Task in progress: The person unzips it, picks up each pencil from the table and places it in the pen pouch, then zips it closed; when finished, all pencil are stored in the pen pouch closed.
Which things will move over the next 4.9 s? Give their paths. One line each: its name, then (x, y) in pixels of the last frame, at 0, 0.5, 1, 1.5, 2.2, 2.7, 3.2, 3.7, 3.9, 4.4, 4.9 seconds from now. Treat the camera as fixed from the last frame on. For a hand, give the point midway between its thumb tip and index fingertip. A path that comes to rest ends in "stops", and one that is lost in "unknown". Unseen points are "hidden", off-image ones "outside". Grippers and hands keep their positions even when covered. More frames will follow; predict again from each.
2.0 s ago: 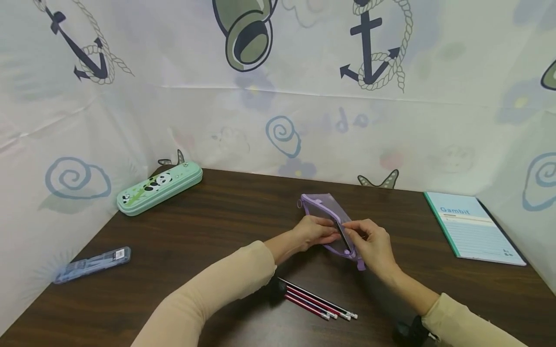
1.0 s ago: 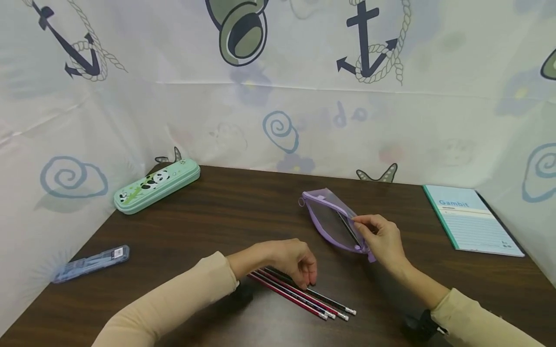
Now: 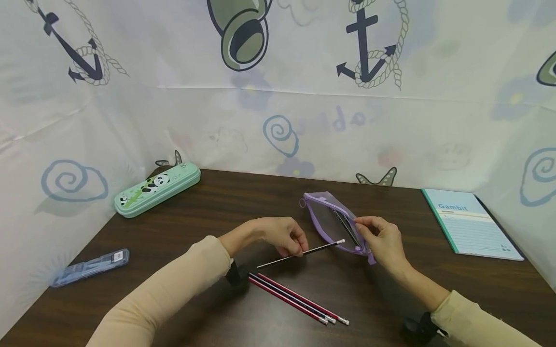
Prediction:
black striped pencil: (301, 254) (317, 234) (326, 225) (328, 228) (334, 229) (341, 235) hidden hidden hidden hidden hidden
red striped pencil: (303, 299) (303, 299) (303, 299) (303, 299) (303, 299) (303, 299) (303, 299) (303, 299) (306, 291) (304, 278) (304, 241)
left hand: (295, 254) (308, 226) (318, 221) (319, 223) (323, 223) (327, 227) (311, 265) (291, 291) (292, 286) (291, 274) (298, 241)
right hand: (348, 224) (343, 225) (338, 228) (336, 231) (337, 232) (336, 230) (345, 226) stops

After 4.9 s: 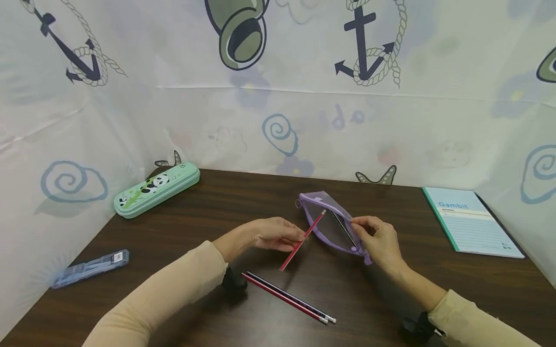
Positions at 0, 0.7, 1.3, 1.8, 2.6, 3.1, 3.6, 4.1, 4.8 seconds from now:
red striped pencil: (303, 240) (331, 231) (333, 231) (339, 238) (343, 232) stops
dark blue striped pencil: (291, 297) (291, 297) (291, 297) (291, 297) (291, 297) (295, 284) (292, 273) (300, 247) (326, 232)
left hand: (297, 240) (319, 222) (322, 225) (326, 228) (287, 294) (285, 285) (286, 273) (296, 243) (311, 217)
right hand: (345, 224) (337, 228) (335, 231) (334, 230) (344, 227) (344, 227) (344, 226) (344, 225) (337, 229)

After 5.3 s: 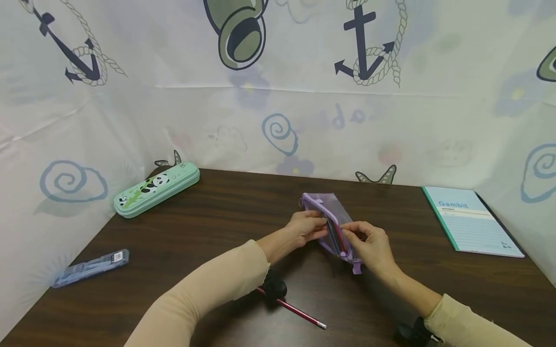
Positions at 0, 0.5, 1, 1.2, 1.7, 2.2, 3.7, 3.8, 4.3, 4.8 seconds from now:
red striped pencil: (290, 307) (290, 307) (290, 307) (290, 307) (290, 307) (288, 298) (332, 234) (332, 234) (336, 236) (338, 238)
left hand: (317, 216) (320, 220) (323, 245) (306, 278) (280, 299) (278, 301) (317, 216) (318, 217) (321, 219) (322, 221)

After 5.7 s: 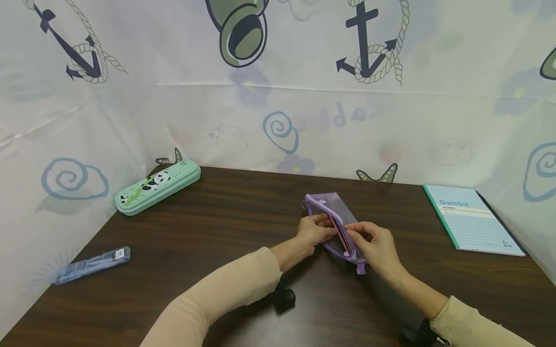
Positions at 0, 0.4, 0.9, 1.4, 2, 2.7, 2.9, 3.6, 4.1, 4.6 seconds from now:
left hand: (326, 223) (326, 224) (310, 218) (290, 200) (290, 202) (296, 211) (296, 215) stops
right hand: (339, 229) (341, 229) (350, 226) (354, 228) (354, 233) (355, 234) (359, 233) (364, 236) (366, 243) (368, 243)

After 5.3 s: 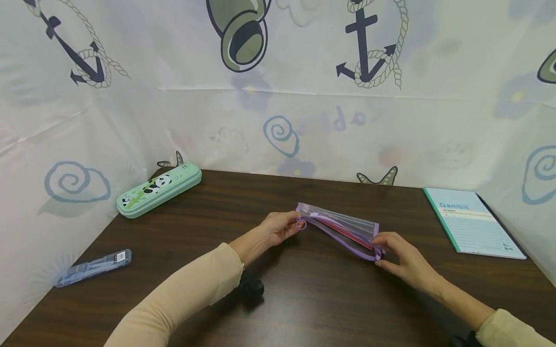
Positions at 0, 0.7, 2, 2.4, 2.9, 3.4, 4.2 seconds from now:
purple mesh pen pouch: (341, 230) (338, 223) (337, 223) stops
right hand: (367, 253) (375, 238) (375, 241) (372, 245) (369, 246) stops

